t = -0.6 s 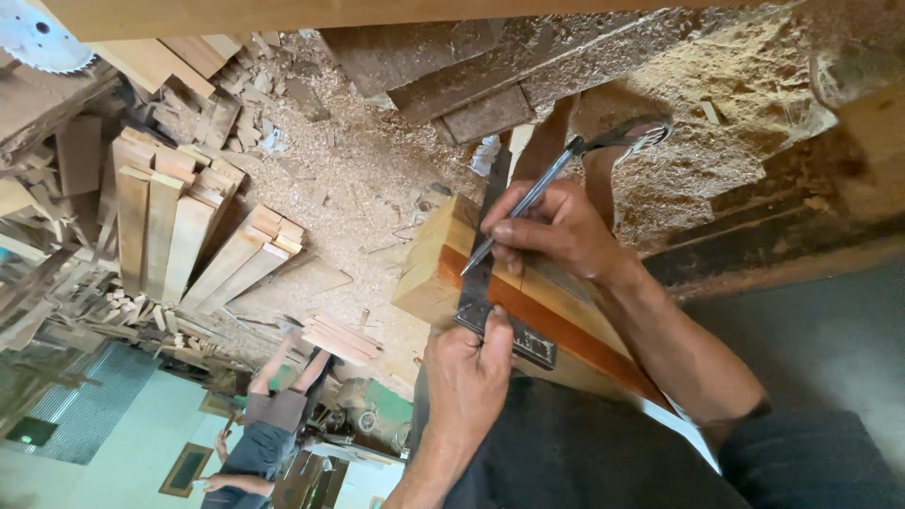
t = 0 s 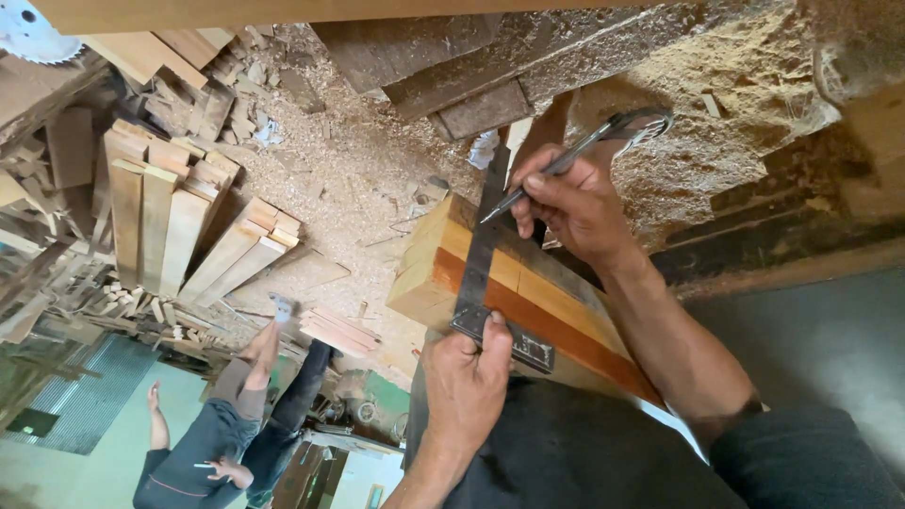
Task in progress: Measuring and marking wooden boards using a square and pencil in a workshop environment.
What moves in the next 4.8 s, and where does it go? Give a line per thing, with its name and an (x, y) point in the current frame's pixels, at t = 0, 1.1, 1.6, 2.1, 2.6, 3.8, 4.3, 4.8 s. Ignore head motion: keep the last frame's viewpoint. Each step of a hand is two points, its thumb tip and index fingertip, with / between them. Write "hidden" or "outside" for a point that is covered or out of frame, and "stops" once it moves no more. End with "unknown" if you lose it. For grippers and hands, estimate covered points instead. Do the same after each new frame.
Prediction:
metal try square: (475, 283) (469, 283) (470, 281) (473, 277) (477, 276) (691, 422) (683, 405) (695, 395)
gray marking pen: (549, 171) (514, 209) (508, 212) (513, 176) (616, 144) (727, 464) (708, 427) (720, 411)
left hand: (499, 321)/(501, 379) (498, 323)/(476, 376) (497, 322)/(483, 372) (497, 318)/(506, 373) (504, 324)/(501, 372) (686, 440)/(659, 415) (682, 422)/(662, 401) (697, 419)/(675, 384)
right hand: (526, 183)/(514, 184) (490, 230)/(482, 231) (483, 243)/(478, 244) (490, 210)/(487, 216) (577, 154)/(572, 161) (732, 445)/(741, 452) (705, 418)/(711, 412) (713, 401)/(720, 390)

